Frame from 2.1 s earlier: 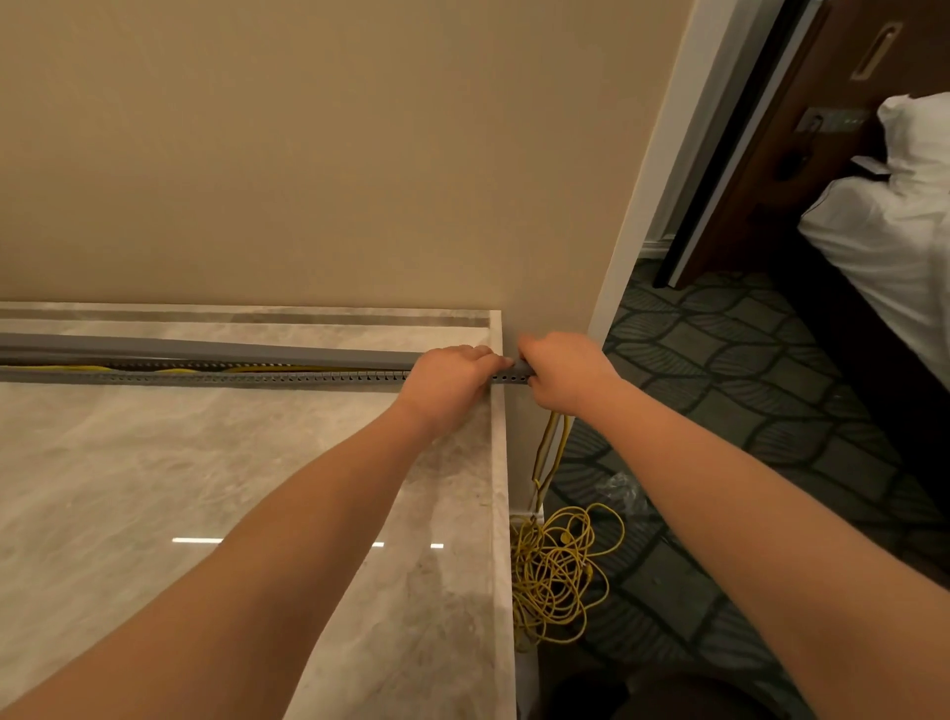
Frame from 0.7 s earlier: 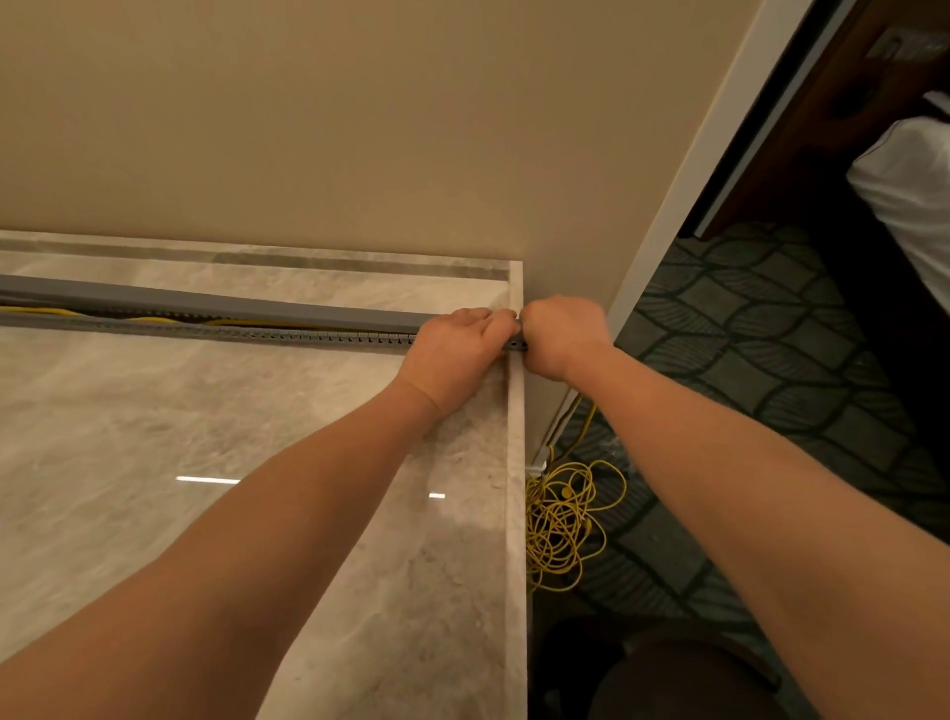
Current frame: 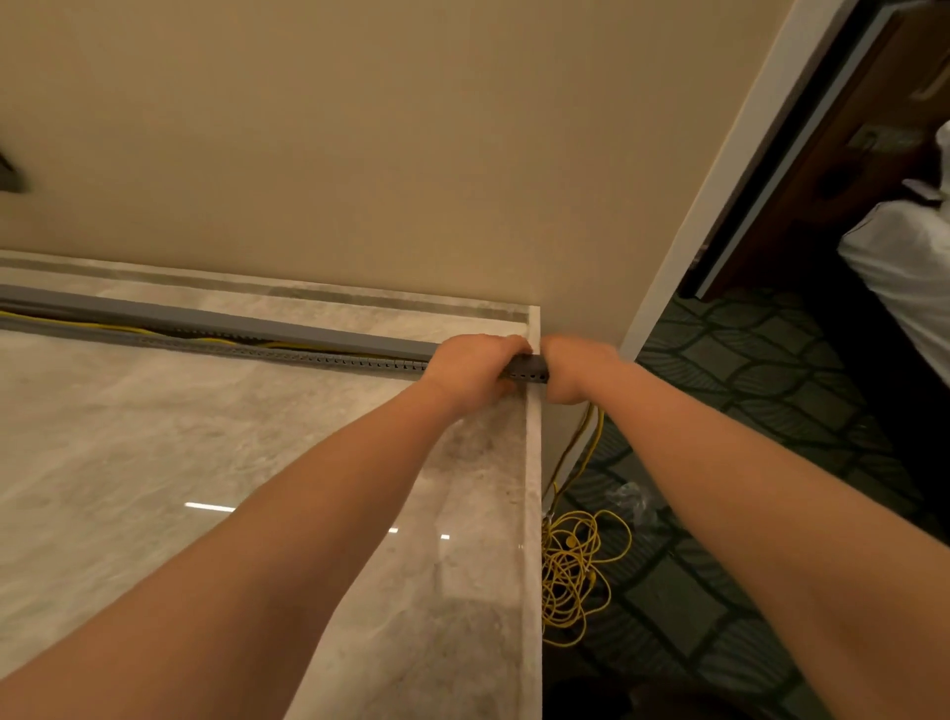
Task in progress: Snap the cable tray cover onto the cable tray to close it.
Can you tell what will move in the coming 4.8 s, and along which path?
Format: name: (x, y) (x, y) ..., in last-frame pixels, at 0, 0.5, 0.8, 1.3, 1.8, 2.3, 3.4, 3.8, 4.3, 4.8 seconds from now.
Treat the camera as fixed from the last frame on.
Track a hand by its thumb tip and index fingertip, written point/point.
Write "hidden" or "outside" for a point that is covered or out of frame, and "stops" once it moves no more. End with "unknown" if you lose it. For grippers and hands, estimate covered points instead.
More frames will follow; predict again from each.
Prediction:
gray cable tray cover: (223, 322) (178, 322) (195, 323) (201, 321) (176, 308) (87, 306) (15, 296) (9, 294) (18, 302) (15, 304)
gray slotted cable tray: (223, 349) (182, 347) (194, 348) (202, 347) (169, 335) (84, 332) (13, 320) (7, 318) (18, 324) (24, 323)
left hand: (511, 375)/(525, 341) (403, 362)/(414, 331) (307, 356)/(325, 332) (174, 343)/(193, 315) (36, 336)/(59, 308) outside outside outside outside outside
right hand: (550, 386)/(546, 366) (454, 360)/(445, 343) (364, 351)/(364, 335) (226, 345)/(241, 330) (111, 335)/(121, 314) outside outside outside outside outside

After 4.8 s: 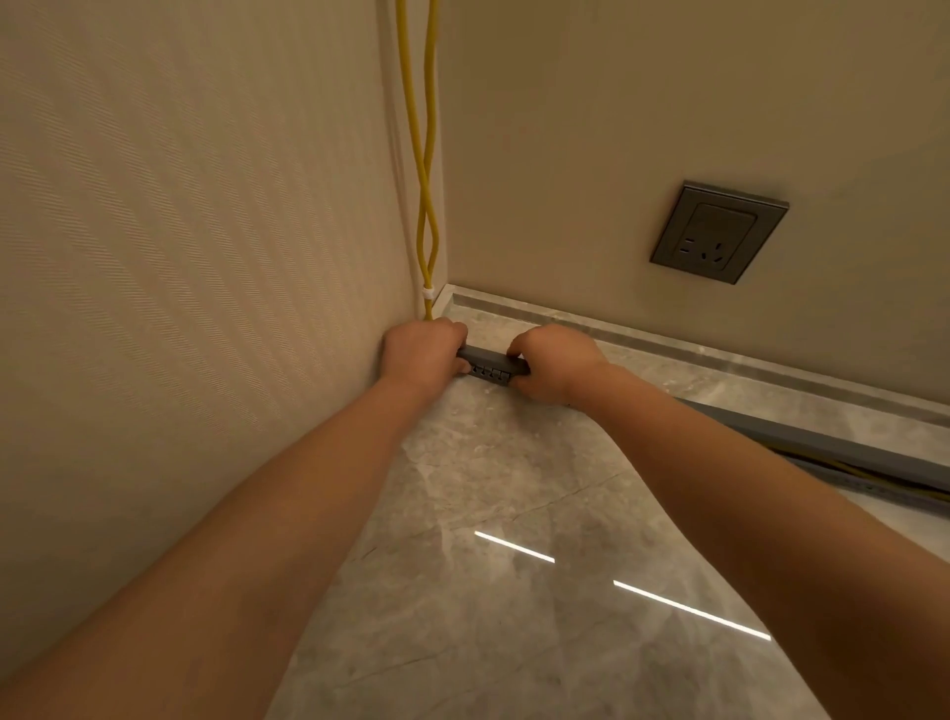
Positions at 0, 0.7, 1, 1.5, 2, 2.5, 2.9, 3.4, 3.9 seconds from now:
gray cable tray cover: (742, 425) (725, 423) (723, 423) (715, 421) (747, 417) (738, 405) (733, 407) (749, 417) (847, 468)
gray slotted cable tray: (794, 462) (769, 459) (752, 452) (764, 457) (790, 447) (739, 428) (733, 430) (748, 437) (852, 494)
left hand: (466, 355)/(454, 342) (467, 354)/(464, 336) (473, 355)/(472, 346) (479, 369)/(480, 347) (483, 366)/(477, 343) (488, 352)/(482, 332) (491, 353)/(478, 339) (489, 362)/(476, 342) (562, 394)/(564, 382)
right hand: (516, 372)/(515, 366) (506, 364)/(511, 363) (502, 364)/(507, 355) (498, 371)/(505, 361) (500, 370)/(513, 364) (505, 356)/(518, 360) (513, 357)/(518, 364) (511, 371)/(514, 363) (633, 422)/(618, 407)

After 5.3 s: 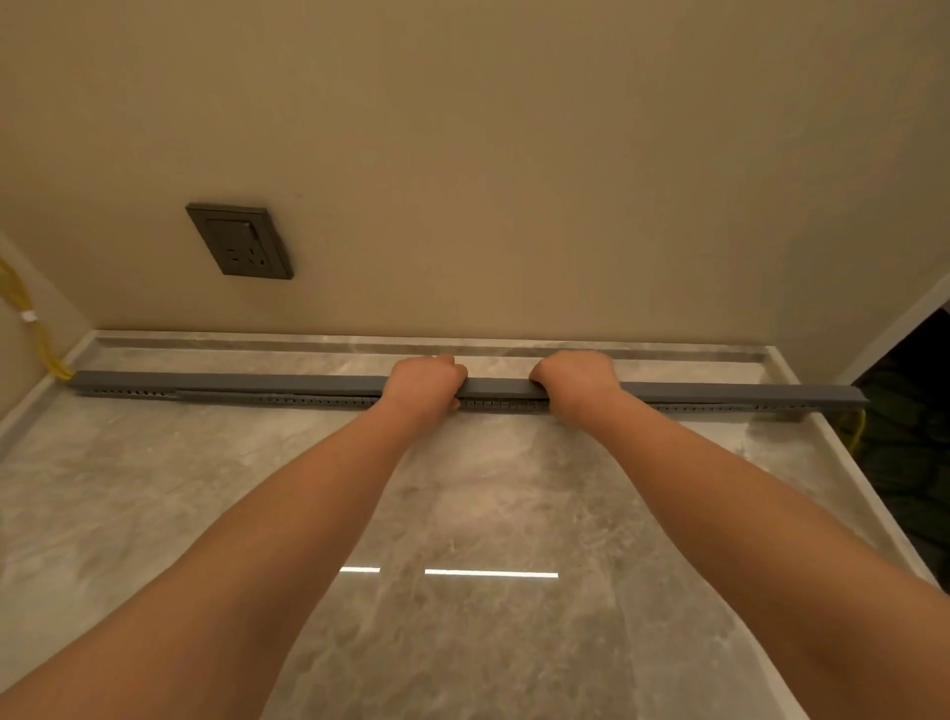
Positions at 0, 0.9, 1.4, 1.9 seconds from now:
gray cable tray cover: (482, 387) (469, 350) stops
gray slotted cable tray: (482, 405) (470, 366) stops
left hand: (454, 390)/(451, 379) (441, 353)/(438, 339) (426, 348)/(432, 338) (454, 360)/(442, 339)
right hand: (564, 387)/(547, 390) (542, 351)/(530, 351) (547, 351)/(536, 344) (523, 363)/(522, 347)

